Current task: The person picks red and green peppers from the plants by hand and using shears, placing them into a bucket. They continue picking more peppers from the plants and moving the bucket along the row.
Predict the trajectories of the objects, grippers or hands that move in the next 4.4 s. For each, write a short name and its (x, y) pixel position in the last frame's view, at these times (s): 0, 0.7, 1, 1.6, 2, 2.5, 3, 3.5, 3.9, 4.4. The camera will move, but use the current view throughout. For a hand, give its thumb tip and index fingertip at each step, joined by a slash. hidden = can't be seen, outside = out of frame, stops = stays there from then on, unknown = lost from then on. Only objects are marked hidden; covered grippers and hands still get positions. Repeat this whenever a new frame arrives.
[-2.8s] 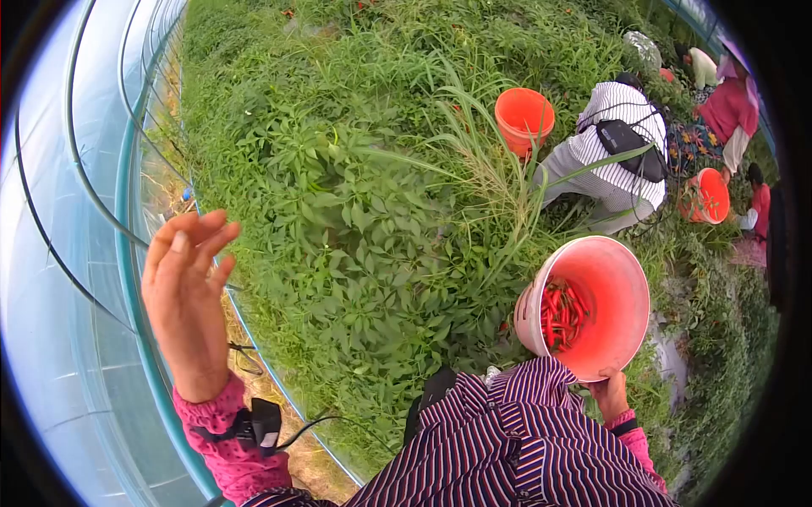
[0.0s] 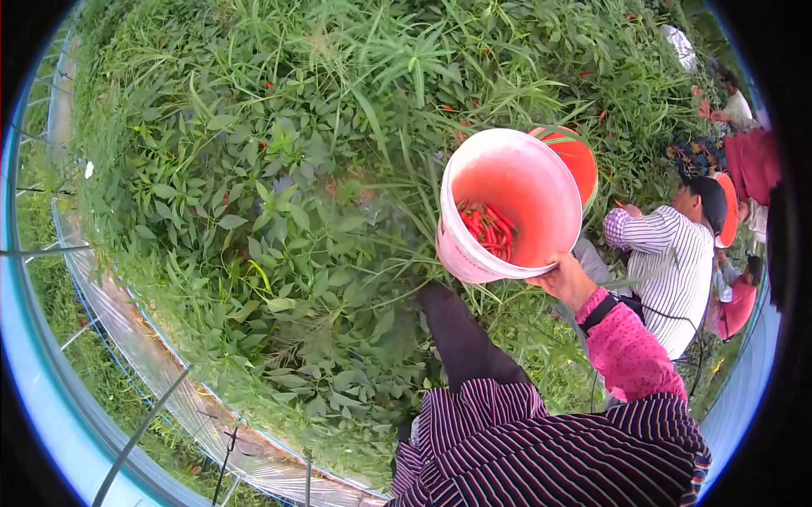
pale pink plastic bucket: hidden (517, 208) (506, 195) (404, 115) (335, 82) (314, 109) (275, 75) outside (276, 20) (275, 34)

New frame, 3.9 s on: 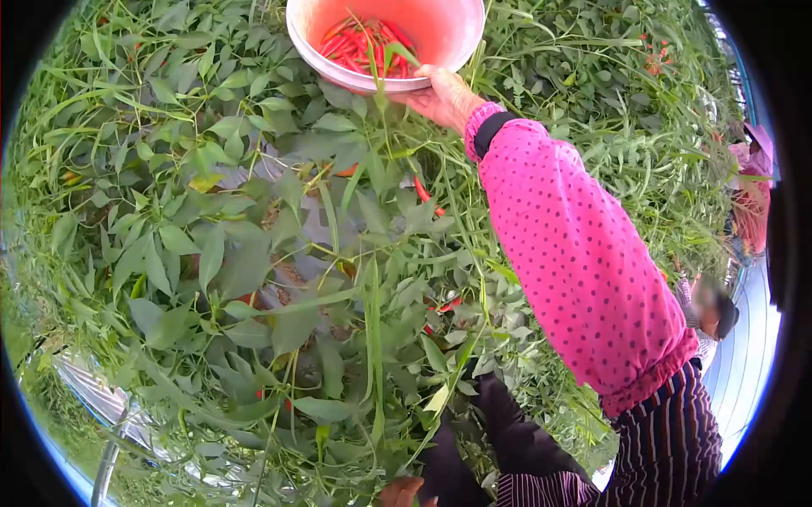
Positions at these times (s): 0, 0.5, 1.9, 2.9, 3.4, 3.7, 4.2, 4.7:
pale pink plastic bucket: (384, 35) (384, 60) (398, 41) stops
bunch of red chili peppers: (426, 196) (426, 196) (528, 200) (573, 272) (515, 404) (520, 406) (519, 408) (507, 416)
left hand: (431, 501)/(419, 480) (466, 446)/(454, 433) (544, 431)/(534, 419) (556, 394)/(549, 386) (536, 396)/(532, 393) (547, 399)/(545, 403) (544, 401)/(542, 408) (535, 408)/(530, 415)
right hand: (419, 70)/(411, 73) (443, 64)/(430, 84) (519, 211)/(518, 218) (586, 302)/(584, 300) (584, 324)/(580, 324) (511, 322)/(507, 317) (506, 319)/(503, 306) (550, 289)/(547, 280)

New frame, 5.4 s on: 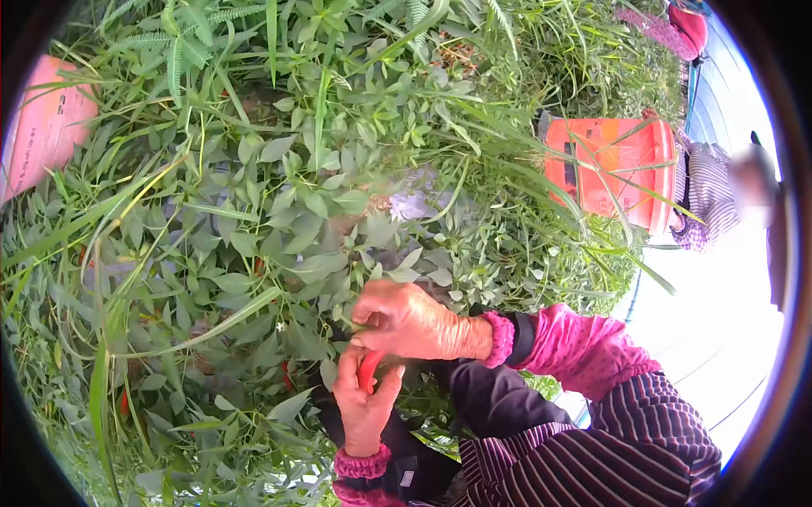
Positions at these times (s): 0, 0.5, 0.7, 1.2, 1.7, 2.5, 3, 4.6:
bunch of red chili peppers: (368, 369) (393, 363) (328, 373) (316, 308) (332, 312) (338, 351) (343, 375) (325, 444)
left hand: (398, 368)/(372, 343) (406, 357)/(398, 355) (346, 362)/(341, 362) (320, 315)/(297, 298) (334, 321)/(307, 299) (346, 315)/(337, 305) (343, 372)/(325, 360) (330, 439)/(324, 436)
right hand: (363, 339)/(369, 322) (406, 334)/(409, 330) (413, 323)/(416, 321) (399, 338)/(402, 338) (376, 360)/(379, 355) (284, 299)/(285, 296) (276, 307)/(277, 300) (301, 381)/(300, 376)

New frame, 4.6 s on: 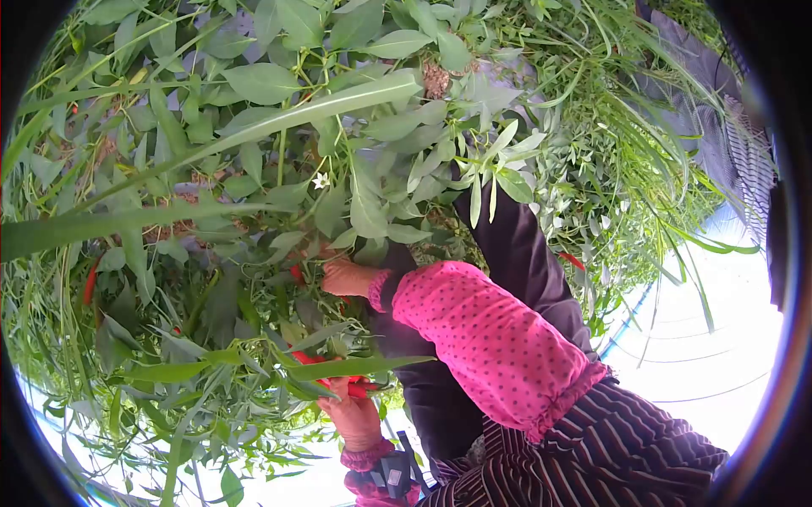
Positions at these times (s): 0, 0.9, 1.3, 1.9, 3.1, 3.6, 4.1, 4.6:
bunch of red chili peppers: (335, 376) (332, 385) (345, 362) (365, 370) (498, 429) hidden hidden hidden
left hand: (344, 371)/(335, 363) (338, 381)/(336, 371) (353, 358)/(349, 347) (376, 372)/(374, 361) (478, 449)/(420, 452) (361, 492)/(330, 477) (190, 446)/(181, 438) (278, 389)/(269, 382)
right hand: (312, 276)/(311, 268) (343, 304)/(332, 289) (369, 269)/(363, 262) (377, 331)/(375, 329) (475, 434)/(471, 413) unknown

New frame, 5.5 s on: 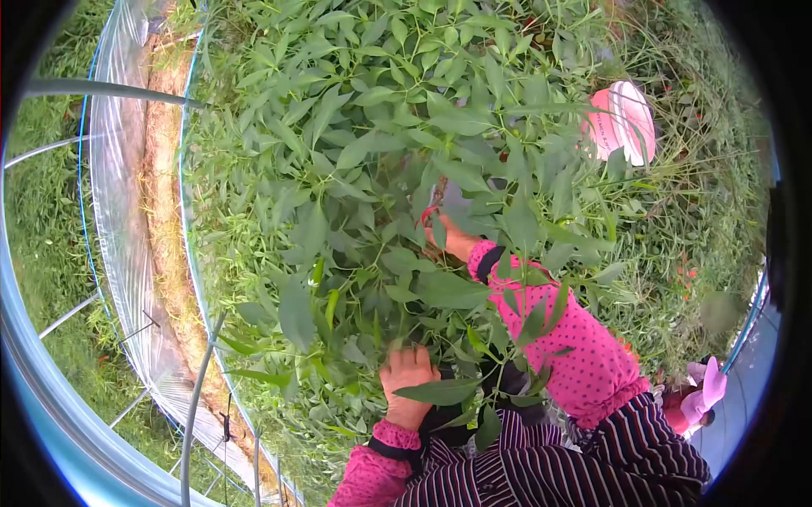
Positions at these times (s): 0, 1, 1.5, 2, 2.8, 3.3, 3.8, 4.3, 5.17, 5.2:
single red chili pepper: (426, 215) (494, 199) (400, 343) (453, 343) (402, 326) (527, 343) (569, 359) (581, 354) (571, 380) (570, 380)
left hand: (432, 368)/(421, 350) (412, 362)/(403, 346) (443, 378)/(438, 360) (410, 376)/(413, 370) (417, 343)/(416, 333) (509, 394)/(512, 379) (510, 270)/(512, 236) (470, 317)/(461, 296) (484, 304)/(479, 287) (494, 301)/(490, 284)
right hand: (419, 227)/(419, 219) (483, 231)/(484, 216) (431, 344)/(429, 336) (491, 325)/(474, 316) (443, 337)/(438, 320) (534, 363)/(533, 351) (562, 371)/(558, 372) (576, 365)/(572, 367) (563, 390)/(559, 390) (562, 391)/(559, 390)

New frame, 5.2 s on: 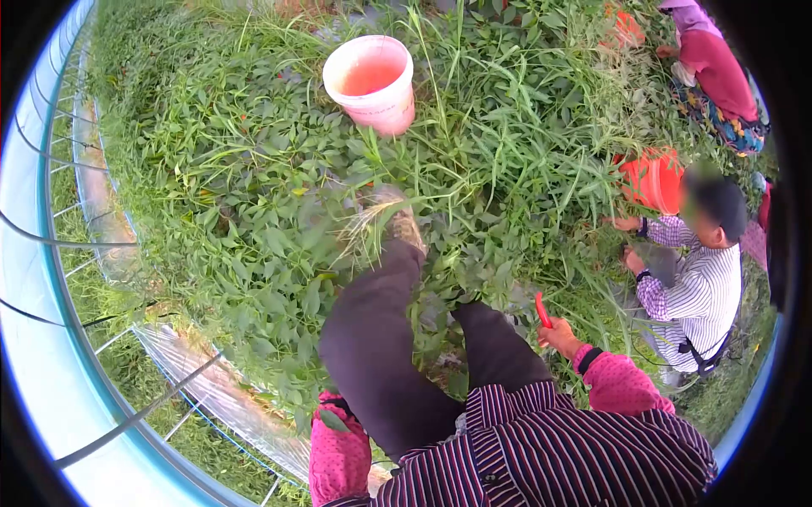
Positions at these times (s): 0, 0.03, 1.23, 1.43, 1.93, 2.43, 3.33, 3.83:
single red chili pepper: (543, 312) (543, 312) (498, 291) (429, 277) (265, 158) hidden hidden hidden
left hand: (355, 348)/(350, 339) (353, 344)/(350, 334) (283, 320)/(278, 319) (280, 314)/(276, 314) (270, 309)/(269, 308) (265, 315)/(263, 311) (280, 323)/(279, 316) (274, 305)/(278, 308)
right hand: (538, 331)/(538, 331) (538, 331)/(538, 331) (484, 312)/(487, 317) (420, 296)/(425, 303) (253, 171)/(266, 191) (321, 54)/(334, 72) (423, 105)/(431, 113) (412, 116)/(419, 124)

